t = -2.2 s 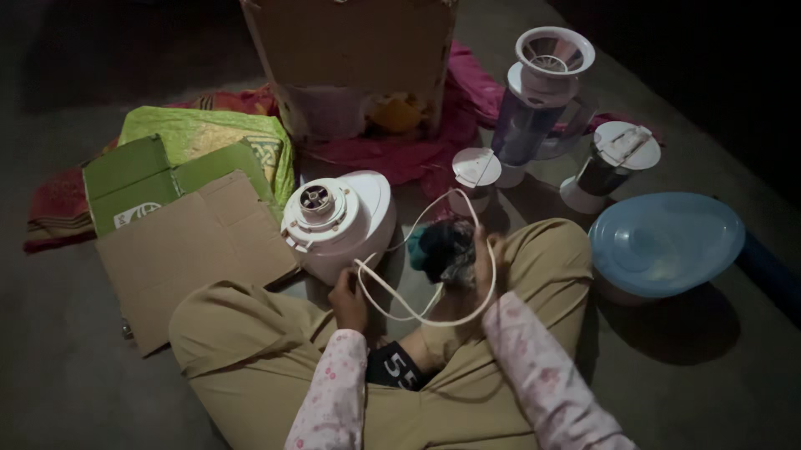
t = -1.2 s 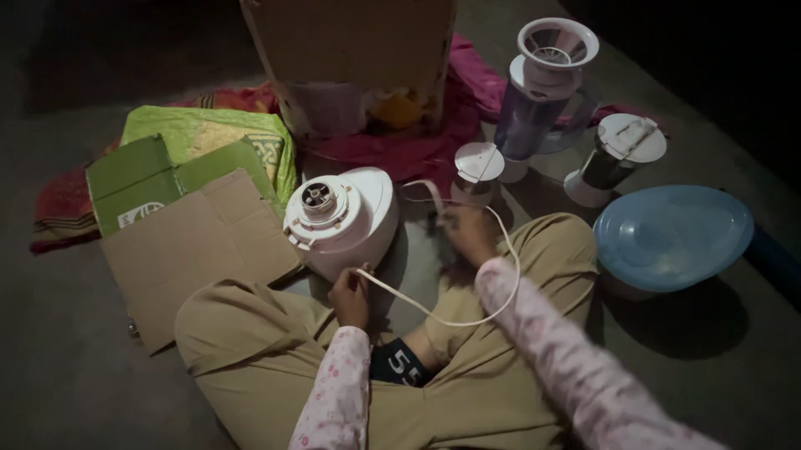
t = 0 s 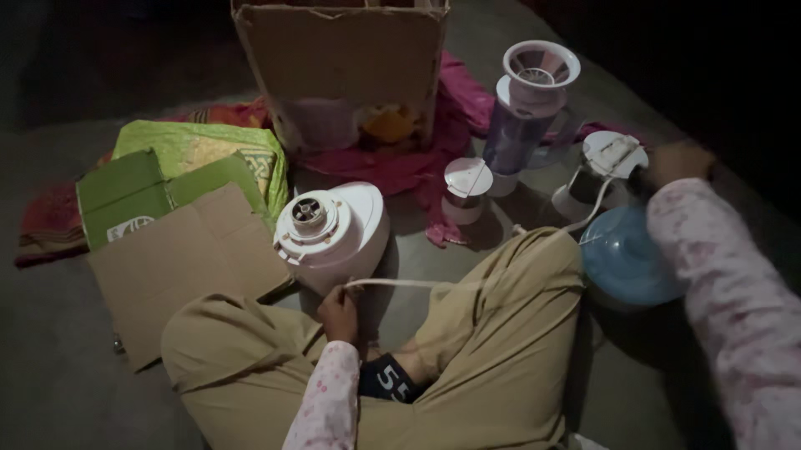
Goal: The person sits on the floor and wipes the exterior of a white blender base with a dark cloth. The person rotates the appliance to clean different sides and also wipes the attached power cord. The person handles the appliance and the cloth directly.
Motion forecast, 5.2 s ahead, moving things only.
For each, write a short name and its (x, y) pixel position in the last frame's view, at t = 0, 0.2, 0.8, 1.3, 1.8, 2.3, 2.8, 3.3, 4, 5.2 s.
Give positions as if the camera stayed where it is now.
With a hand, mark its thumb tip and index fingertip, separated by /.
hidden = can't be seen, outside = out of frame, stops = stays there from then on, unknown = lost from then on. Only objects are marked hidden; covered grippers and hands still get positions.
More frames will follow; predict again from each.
dark teal cloth: (641, 183) (598, 184) (385, 302) (370, 327) (364, 312) (362, 309) (378, 299) (376, 291) (419, 256) (390, 275)
white power cord: (538, 256) (548, 292) (552, 284) (560, 292) (563, 302) (560, 316) (560, 316) (557, 304) (533, 263) (464, 246)
left hand: (350, 285)/(352, 285) (361, 288)/(355, 284) (354, 288)/(354, 278) (345, 284)/(338, 286) (341, 287)/(340, 295) (341, 288)/(337, 294) (359, 296)/(357, 282) (358, 291)/(362, 277) (342, 280)/(338, 272) (352, 286)/(345, 266)
right hand: (650, 165)/(664, 157) (596, 179)/(611, 165) (416, 296)/(418, 274) (375, 303)/(382, 285) (358, 299)/(361, 285) (360, 290)/(364, 281) (371, 282)/(375, 275) (370, 288)/(374, 270) (429, 251)/(435, 246) (394, 271)/(393, 260)

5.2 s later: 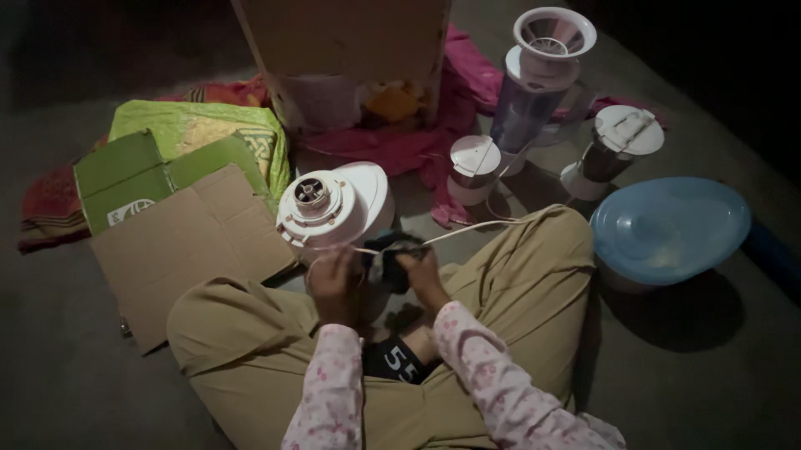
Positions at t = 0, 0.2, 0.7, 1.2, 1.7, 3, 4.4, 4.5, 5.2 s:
dark teal cloth: (394, 259) (388, 270) (426, 237) (393, 272) (419, 240) (419, 247) (393, 266) (392, 263) (416, 250)
white power cord: (469, 229) (456, 232) (387, 239) (434, 242) (379, 238) (375, 249) (318, 305) (316, 303) (349, 232)
left hand: (356, 270)/(349, 250) (364, 272)/(369, 256) (354, 270)/(342, 255) (381, 286)/(377, 268) (342, 268)/(340, 254) (344, 269)/(342, 261) (377, 282)/(374, 278) (372, 273)/(372, 269) (348, 260)/(322, 257)
right hand: (398, 255)/(397, 243) (385, 265)/(386, 251) (436, 228)/(432, 222) (392, 260)/(391, 255) (427, 227)/(422, 226) (430, 234)/(425, 233) (396, 252)/(394, 249) (402, 248)/(403, 245) (435, 233)/(422, 236)

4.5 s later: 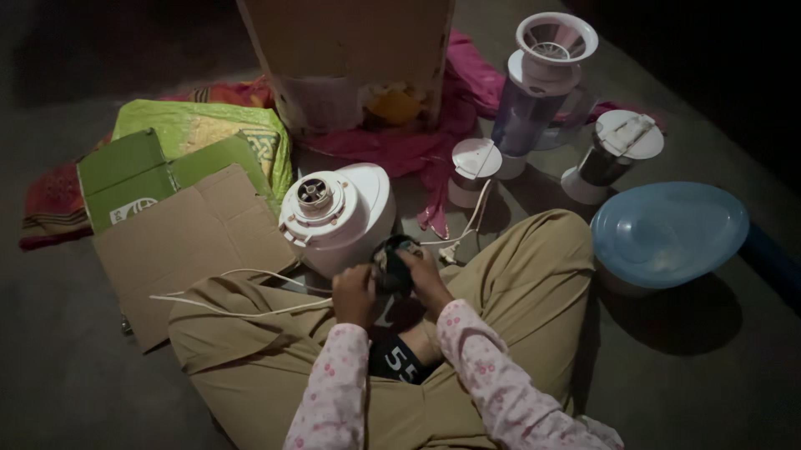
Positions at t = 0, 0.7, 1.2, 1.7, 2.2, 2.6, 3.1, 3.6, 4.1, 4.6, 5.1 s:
dark teal cloth: (393, 264) (417, 251) (389, 274) (426, 240) (387, 270) (429, 237) (387, 269) (429, 239) (396, 262) (415, 241) (410, 213)
white power cord: (317, 304) (353, 233) (297, 278) (284, 299) (263, 317) (242, 319) (228, 333) (211, 313) (191, 273) (122, 326) (122, 326)
left hand: (373, 274)/(373, 270) (349, 261)/(323, 258) (376, 288)/(367, 259) (338, 269)/(329, 253) (374, 283)/(366, 270) (342, 263)/(339, 276) (372, 282)/(366, 272) (338, 262)/(337, 274) (381, 291)/(375, 266) (315, 288)/(302, 274) (303, 270)/(287, 236)
right hand: (403, 249)/(404, 246) (435, 235)/(423, 237) (393, 255)/(389, 254) (446, 225)/(432, 227) (399, 250)/(393, 247) (452, 224)/(437, 222) (395, 254)/(396, 246) (430, 260)/(440, 232) (399, 250)/(398, 245) (421, 238)/(432, 212) (421, 206)/(424, 177)

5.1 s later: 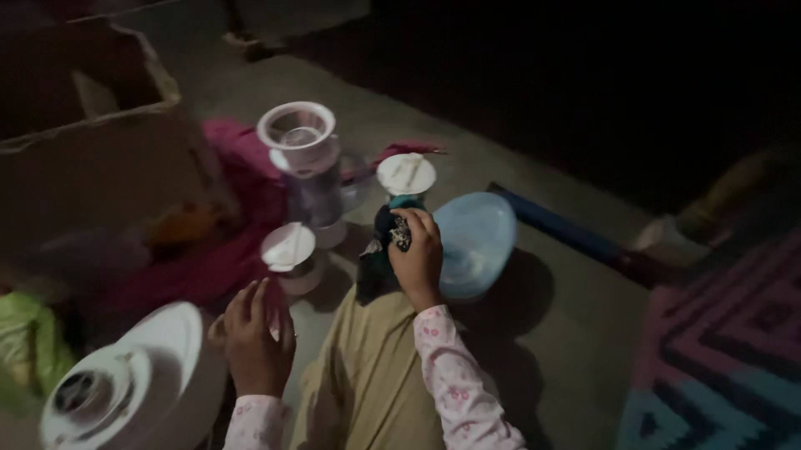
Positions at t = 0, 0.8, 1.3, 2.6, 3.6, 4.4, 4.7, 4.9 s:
white blender base: (135, 385) (135, 385) (135, 385) (324, 270) (342, 290) (337, 312) (346, 302) (343, 294)
dark teal cloth: (386, 247) (393, 251) (430, 236) (375, 292) (361, 245) (380, 285) (378, 290) (371, 294)
left hand: (284, 311)/(266, 280) (333, 305)/(316, 272) (319, 321)/(296, 282) (334, 261)/(260, 233) (350, 290)/(320, 227) (355, 300)/(302, 255) (347, 312)/(286, 289) (346, 308)/(290, 299)
right hand: (395, 240)/(396, 212) (415, 241)/(416, 219) (441, 238)/(445, 215) (389, 304)/(388, 278) (364, 231)/(365, 217) (380, 298)/(391, 264) (375, 313)/(387, 272) (365, 327)/(379, 276)

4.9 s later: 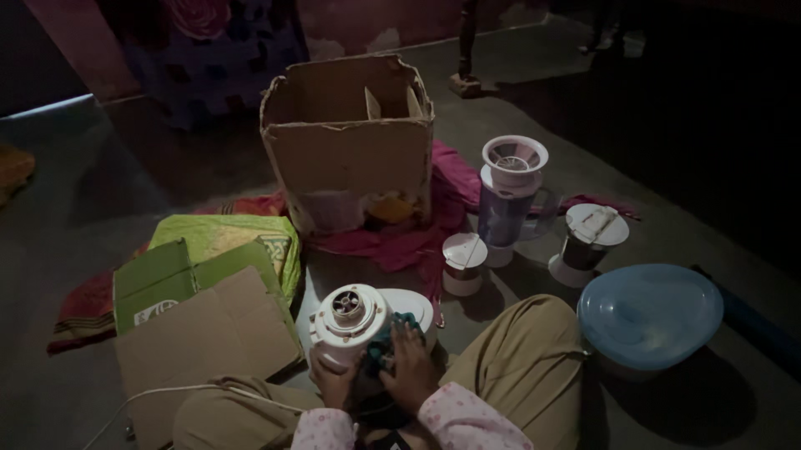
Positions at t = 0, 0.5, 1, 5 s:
dark teal cloth: (389, 342) (401, 334) (402, 337) (412, 324)
right hand: (382, 376)/(397, 325) (401, 341)/(414, 307) (391, 360)/(416, 318) (405, 335)/(422, 302)

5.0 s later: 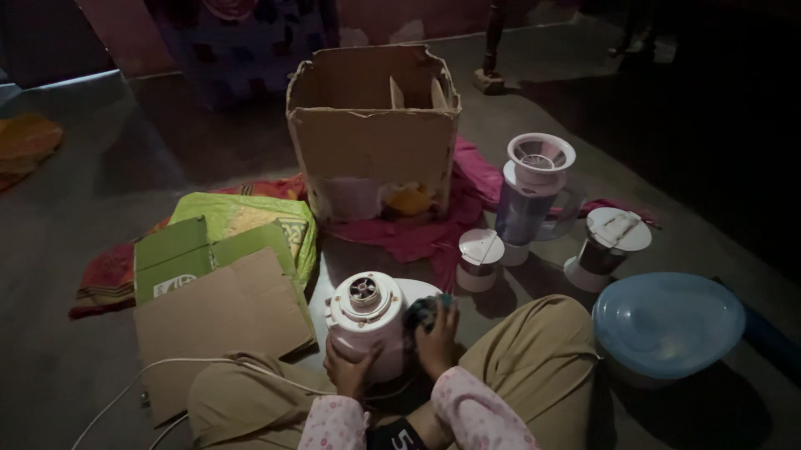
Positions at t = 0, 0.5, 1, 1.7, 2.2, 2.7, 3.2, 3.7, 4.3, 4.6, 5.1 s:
dark teal cloth: (427, 314) (416, 331) (442, 321) (419, 324) (430, 312) (435, 288) (423, 325) (416, 331) (437, 304) (439, 295) (409, 282)
right hand: (419, 325)/(439, 294) (407, 355)/(429, 311) (440, 321)/(446, 320) (424, 342)/(417, 326) (423, 324)/(426, 314) (429, 301)/(434, 288) (423, 336)/(422, 325) (417, 348)/(418, 334) (432, 316)/(436, 304) (434, 306)/(437, 294) (412, 285)/(406, 272)

